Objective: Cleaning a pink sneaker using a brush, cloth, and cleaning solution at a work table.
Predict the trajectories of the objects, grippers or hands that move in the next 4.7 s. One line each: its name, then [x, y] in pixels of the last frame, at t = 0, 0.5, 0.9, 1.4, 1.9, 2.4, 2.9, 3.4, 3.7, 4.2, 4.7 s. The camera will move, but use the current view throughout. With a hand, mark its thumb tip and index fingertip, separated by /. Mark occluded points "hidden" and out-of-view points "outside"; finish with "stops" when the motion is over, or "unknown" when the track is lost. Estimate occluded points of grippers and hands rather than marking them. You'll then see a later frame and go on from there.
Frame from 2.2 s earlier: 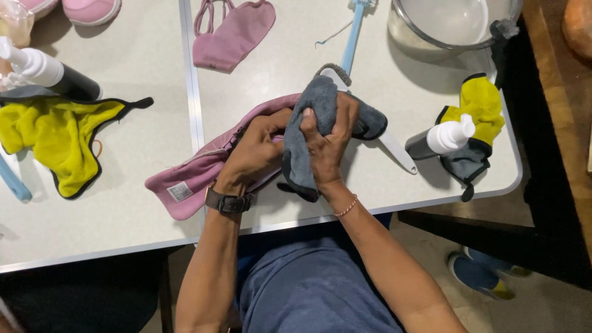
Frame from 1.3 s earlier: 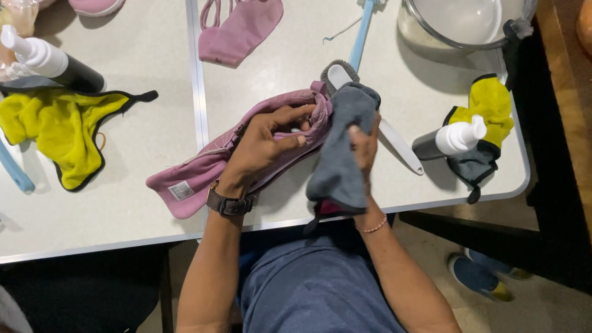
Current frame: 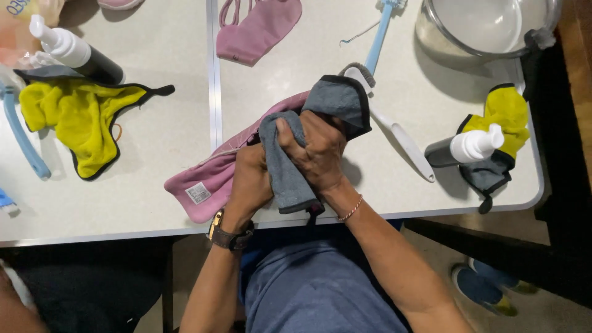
pink sneaker: [248, 153] [260, 146] [231, 152] [231, 147] [282, 108] [267, 141] [270, 140] [269, 140] [272, 141] [265, 147] [266, 148]
grey and magenta cloth: [305, 143] [394, 131] [297, 120] [268, 137] [264, 154] [395, 161] [348, 168] [338, 180] [341, 196] stops
white brush with grey bristles: [387, 123] [387, 123] [387, 123] [387, 123] [387, 123] [387, 123] [387, 123] [387, 123] [387, 124] [376, 128] [376, 145]
left hand: [302, 158]/[298, 161] [280, 167]/[273, 133] [243, 184]/[225, 144] [250, 186]/[223, 143] [242, 181]/[225, 140] [248, 173]/[222, 127] [282, 157]/[276, 129] [279, 126]/[268, 102] [270, 103]/[276, 98] [271, 109]/[276, 104] [267, 129]/[272, 111]
right hand: [275, 120]/[295, 139] [265, 131]/[288, 128] [251, 167]/[268, 130] [279, 107]/[277, 122] [259, 131]/[288, 141] [434, 136]/[398, 121] [360, 168]/[363, 157] [368, 164]/[375, 159] [371, 153]/[390, 127] [372, 140]/[386, 124] [374, 150]/[384, 150]

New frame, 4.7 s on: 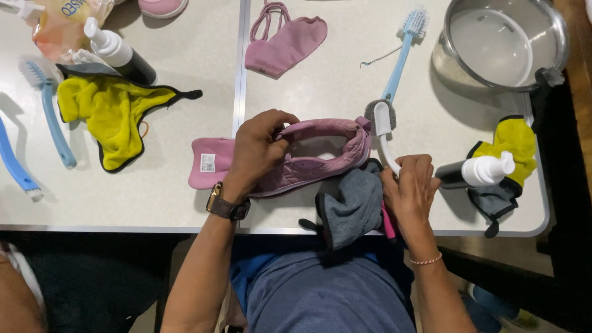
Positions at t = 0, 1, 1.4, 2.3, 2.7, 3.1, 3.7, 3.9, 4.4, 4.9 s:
pink sneaker: [289, 157] [289, 145] [286, 149] [286, 151] [290, 153] [293, 150] [295, 153] [299, 153] [296, 153] [292, 144]
white brush with grey bristles: [392, 163] [408, 168] [396, 181] [397, 164] [405, 158] [411, 164] [412, 196] [415, 160] [412, 180] [407, 183]
left hand: [291, 140]/[298, 124] [367, 150]/[354, 141] [363, 151]/[365, 137] [366, 150]/[368, 145] [374, 156]/[373, 152] [373, 157]/[369, 153] [371, 161]/[371, 157] [378, 162]/[374, 160] [372, 158]/[370, 155] [364, 146]/[364, 135]
right hand: [388, 168]/[397, 169] [405, 174]/[392, 170] [394, 191]/[390, 170] [392, 179]/[389, 160] [400, 171]/[393, 162] [404, 175]/[400, 174] [406, 201]/[401, 198] [405, 172]/[401, 171] [405, 186]/[402, 186] [408, 187]/[395, 196]

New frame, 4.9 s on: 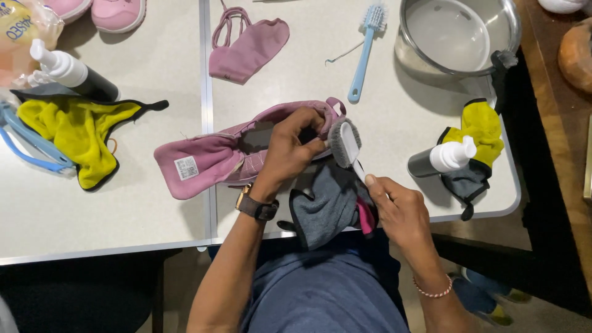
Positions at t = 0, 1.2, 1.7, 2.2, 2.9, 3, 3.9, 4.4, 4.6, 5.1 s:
pink sneaker: [254, 148] [247, 151] [244, 155] [245, 153] [252, 160] [251, 159] [255, 158] [254, 156] stops
white brush with grey bristles: [364, 178] [361, 177] [373, 179] [372, 174] [363, 174] [353, 156] [353, 157] [361, 169] [359, 148] [355, 145]
left hand: [327, 144]/[324, 133] [332, 139]/[317, 144] [323, 147]/[321, 139] [324, 149]/[322, 141] [327, 148]/[333, 139] [325, 150]/[331, 138] [331, 144]/[331, 133] [332, 141]/[333, 128] stops
right hand: [374, 180]/[364, 190] [362, 185]/[356, 176] [377, 189]/[374, 179] [372, 171]/[372, 184] [360, 163]/[365, 198] [355, 150]/[358, 186] [354, 148]/[361, 186] [362, 155]/[368, 195] [360, 139]/[362, 179] [355, 138]/[360, 178]

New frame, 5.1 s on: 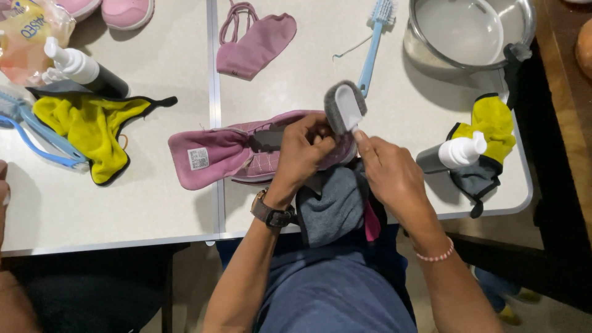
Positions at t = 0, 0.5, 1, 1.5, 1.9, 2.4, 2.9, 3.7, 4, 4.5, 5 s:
white brush with grey bristles: [361, 140] [370, 166] [365, 142] [363, 143] [369, 146] [377, 166] [367, 148] [362, 136] [366, 151] [361, 131] [364, 138]
right hand: [361, 133]/[365, 173] [370, 148]/[378, 189] [367, 131]/[370, 172] [363, 131]/[370, 173] [372, 135]/[373, 177] [376, 152]/[376, 191] [369, 141]/[370, 182] [366, 131]/[366, 174] [366, 143]/[368, 182] [362, 127]/[362, 171] [367, 131]/[370, 176]

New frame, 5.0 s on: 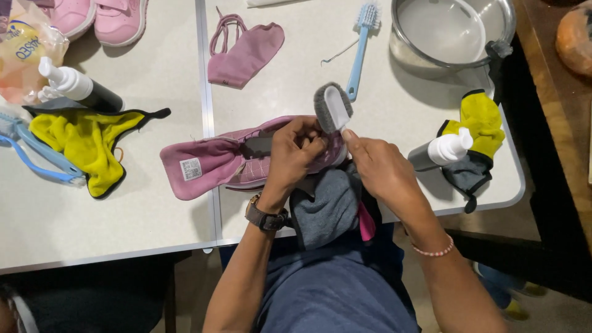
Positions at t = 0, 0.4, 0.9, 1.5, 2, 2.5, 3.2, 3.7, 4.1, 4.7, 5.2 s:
pink sneaker: [254, 156] [254, 153] [257, 151] [262, 140] [263, 143] [255, 139] [256, 139] [250, 132] [254, 130] [250, 134] [248, 134]
grey and magenta cloth: [328, 207] [328, 207] [328, 207] [328, 207] [331, 251] [325, 275] [342, 196] [329, 166] stops
white brush with grey bristles: [350, 139] [344, 132] [362, 161] [381, 169] [359, 188] [364, 270] [378, 184] [359, 171] [363, 176] [340, 195] [346, 184]
left hand: [325, 141]/[324, 128] [329, 145]/[328, 132] [332, 149]/[330, 142] [307, 174]/[310, 175] [338, 189]/[318, 182] [306, 193]/[271, 189] [292, 210]/[276, 199] [284, 209]/[279, 200] [288, 199]/[279, 193] [275, 194]/[282, 176] [293, 205]/[280, 179]
right hand: [352, 131]/[358, 175] [349, 119]/[351, 162] [364, 154]/[365, 192] [376, 163]/[372, 188] [355, 185]/[352, 204] [343, 285]/[341, 256] [357, 175]/[373, 164] [353, 167]/[353, 167] [354, 172]/[352, 172] [329, 195]/[330, 196] [331, 181]/[328, 182]

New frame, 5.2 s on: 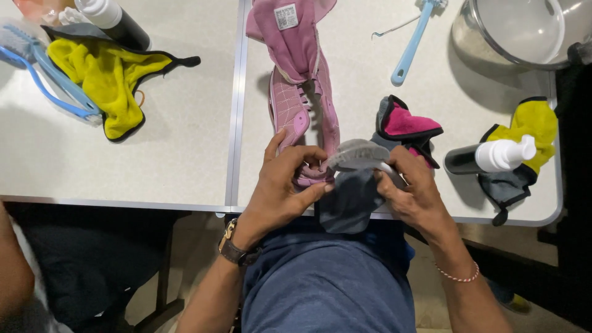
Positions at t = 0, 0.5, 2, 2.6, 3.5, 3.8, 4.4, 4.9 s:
pink sneaker: [300, 99] [300, 98] [315, 99] [320, 98] stops
white brush with grey bristles: [392, 174] [378, 179] [396, 175] [399, 175] [400, 170] [400, 170] [399, 169] [385, 173]
left hand: [334, 186]/[327, 157] [335, 184]/[326, 166] [339, 168]/[342, 161] [341, 167]/[344, 161] [342, 165]/[343, 158] [343, 163]/[344, 157] [342, 166]/[344, 159] [346, 169]/[348, 159]
right hand: [377, 168]/[372, 169] [373, 166]/[369, 187] [400, 148]/[390, 181] [398, 152]/[392, 181] [399, 150]/[390, 176] [402, 150]/[392, 179] [396, 150]/[390, 177] [390, 147]/[384, 173]

